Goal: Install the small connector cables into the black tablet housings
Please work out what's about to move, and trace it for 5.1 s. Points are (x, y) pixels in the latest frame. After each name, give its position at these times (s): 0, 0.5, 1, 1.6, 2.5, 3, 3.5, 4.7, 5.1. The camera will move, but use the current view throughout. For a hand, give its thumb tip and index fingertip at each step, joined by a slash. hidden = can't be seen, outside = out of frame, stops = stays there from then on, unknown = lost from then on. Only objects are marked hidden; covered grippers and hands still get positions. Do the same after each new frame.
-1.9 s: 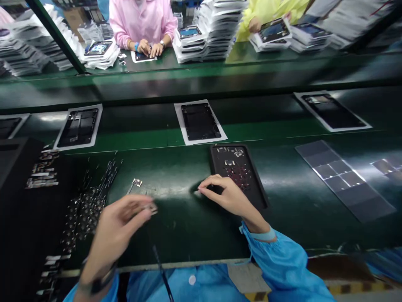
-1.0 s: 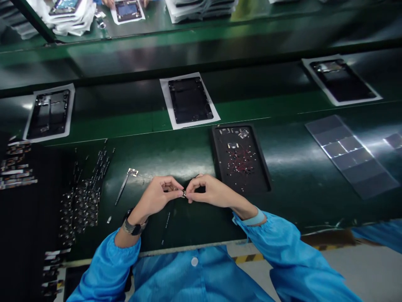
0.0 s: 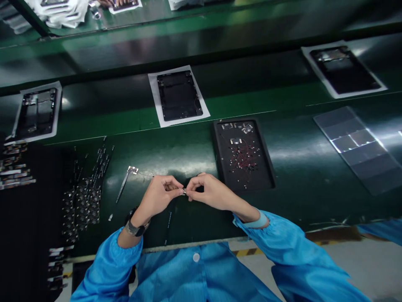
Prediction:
black tablet housing on white sheet: (179, 96) (179, 96) (179, 96) (179, 96) (179, 96) hidden hidden (179, 170) (180, 165)
flex cable with small connector board: (178, 198) (178, 200) (178, 198) (179, 199) (177, 198) (131, 182) (114, 178) (179, 168) (182, 169)
left hand: (184, 191)/(183, 190) (184, 191)/(184, 191) (184, 191)/(183, 189) (185, 192)/(184, 191) (182, 187)/(179, 186) (125, 162)/(123, 162) (101, 163)/(102, 161) (175, 184)/(171, 180) (179, 184)/(174, 180)

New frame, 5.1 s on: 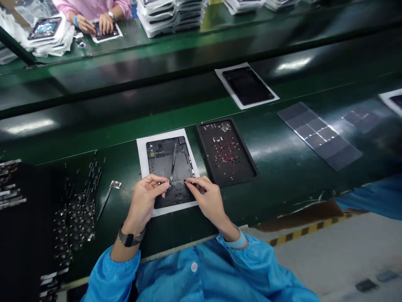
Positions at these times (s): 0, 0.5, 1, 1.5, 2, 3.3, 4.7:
flex cable with small connector board: (172, 169) (175, 174) (184, 184) (184, 196) (184, 197) (184, 198) (113, 128)
left hand: (170, 183)/(166, 181) (175, 186)/(170, 184) (184, 189)/(180, 187) (189, 194)/(185, 191) (189, 194)/(186, 191) (188, 194)/(184, 191) (152, 143)/(151, 143)
right hand: (188, 184)/(184, 181) (189, 187)/(187, 187) (188, 193)/(187, 196) (188, 198)/(188, 201) (188, 197)/(189, 200) (186, 196)/(186, 199) (205, 166)/(200, 173)

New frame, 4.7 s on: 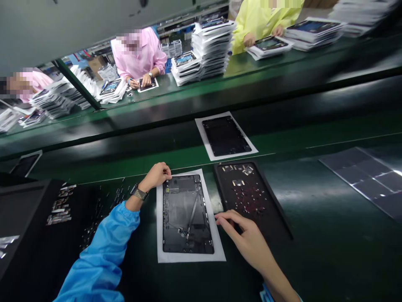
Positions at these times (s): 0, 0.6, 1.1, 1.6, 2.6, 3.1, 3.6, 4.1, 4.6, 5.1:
black tablet housing on white sheet: (187, 214) (151, 148) (111, 180) stops
black tablet housing on white sheet: (225, 135) (225, 135) (225, 135) (210, 166) (186, 216) stops
flex cable with small connector board: (128, 220) (128, 220) (128, 220) (128, 220) (131, 217) (129, 217) (136, 210) (144, 202) (148, 197) (153, 222)
flex cable with small connector board: hidden hidden hidden hidden hidden hidden hidden (154, 211) (155, 212) (147, 221)
left hand: (170, 177)/(169, 178) (148, 127)/(145, 129) (189, 141)/(184, 143) unknown
right hand: (219, 217)/(214, 221) (226, 209)/(218, 213) (225, 206)/(219, 211) (221, 211)/(217, 215) (208, 246)/(207, 249) (202, 250)/(203, 257) (195, 255)/(198, 260) (194, 249)/(192, 254) (193, 248)/(191, 255) (193, 252)/(187, 255)

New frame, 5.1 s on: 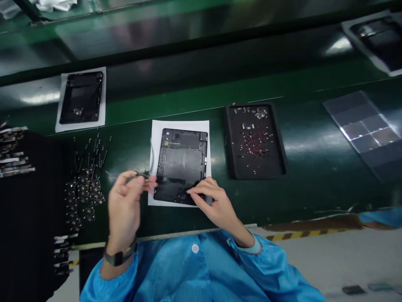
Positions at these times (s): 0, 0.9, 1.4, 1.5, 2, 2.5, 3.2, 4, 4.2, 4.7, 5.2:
flex cable with small connector board: (148, 169) (169, 185) (172, 184) (176, 186) (187, 183) (192, 184) (192, 184) (191, 183) (193, 183) (196, 185) (185, 182)
flex cable with small connector board: (140, 171) (125, 188) stops
left hand: (144, 177)/(137, 172) (188, 194)/(191, 198) (175, 199)/(181, 191) (169, 202)/(170, 191) (178, 191)/(171, 187) (185, 195)/(180, 191) (190, 197)/(188, 198) (191, 197)/(188, 199) (194, 198)/(190, 201) (194, 200)/(190, 202) (175, 195)/(174, 194)
right hand: (192, 191)/(187, 195) (193, 194)/(186, 196) (194, 195)/(192, 200) (194, 195)/(193, 200) (193, 194)/(190, 199) (193, 197)/(191, 202) (193, 200)/(192, 206) (193, 199)/(191, 204) (192, 199)/(193, 205) (192, 200)/(193, 206) (197, 196)/(189, 188)

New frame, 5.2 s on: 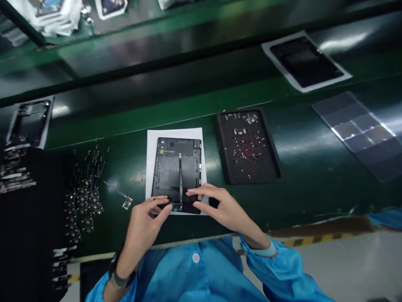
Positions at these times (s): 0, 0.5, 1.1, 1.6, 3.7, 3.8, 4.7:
black tablet housing on white sheet: (177, 174) (176, 178) (145, 95) (100, 102) stops
flex cable with small connector board: (122, 197) (122, 197) (122, 197) (122, 197) hidden hidden (169, 195)
left hand: (170, 202)/(170, 201) (167, 136)/(165, 137) (137, 59)/(133, 61) (116, 96)/(119, 97) unknown
right hand: (191, 203)/(184, 195) (217, 193)/(210, 192) (245, 187)/(239, 183) (256, 138)/(253, 139) (247, 135)/(242, 138) (239, 140)/(234, 143) (177, 193)/(181, 199)

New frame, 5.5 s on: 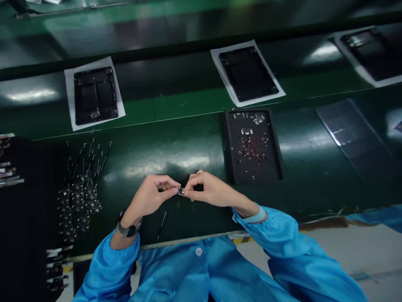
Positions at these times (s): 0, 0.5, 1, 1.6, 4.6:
flex cable with small connector board: (176, 197) (177, 197) (177, 196) (177, 199) (152, 188)
left hand: (179, 189)/(181, 189) (180, 189)/(181, 188) (181, 189)/(181, 187) (181, 191)/(181, 190) (140, 190)/(138, 183)
right hand: (182, 194)/(189, 201) (183, 192)/(186, 199) (183, 192)/(185, 198) (181, 195)/(183, 200) (253, 141)/(252, 141)

